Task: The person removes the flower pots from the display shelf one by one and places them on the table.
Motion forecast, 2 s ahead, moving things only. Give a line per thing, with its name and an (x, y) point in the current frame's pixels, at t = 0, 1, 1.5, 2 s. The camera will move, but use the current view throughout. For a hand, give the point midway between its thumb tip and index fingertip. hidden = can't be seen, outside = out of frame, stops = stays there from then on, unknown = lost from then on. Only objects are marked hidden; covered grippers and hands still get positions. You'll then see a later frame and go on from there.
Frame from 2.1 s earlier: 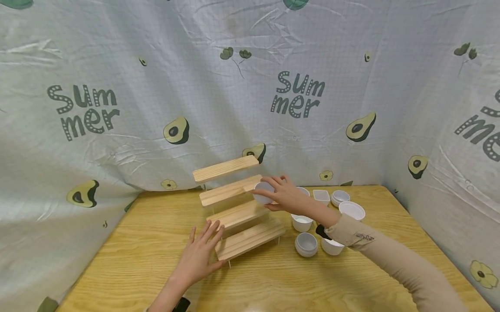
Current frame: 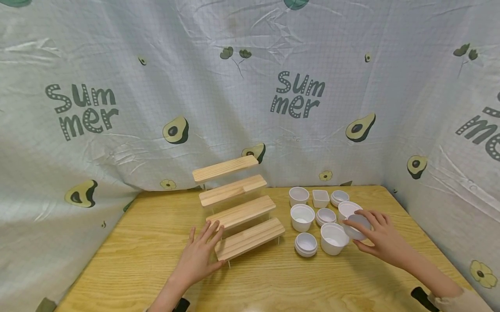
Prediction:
small white round flower pot: (357, 227) (363, 234) (359, 237) (358, 239)
right hand: (345, 231) (356, 237) (353, 240) (352, 241)

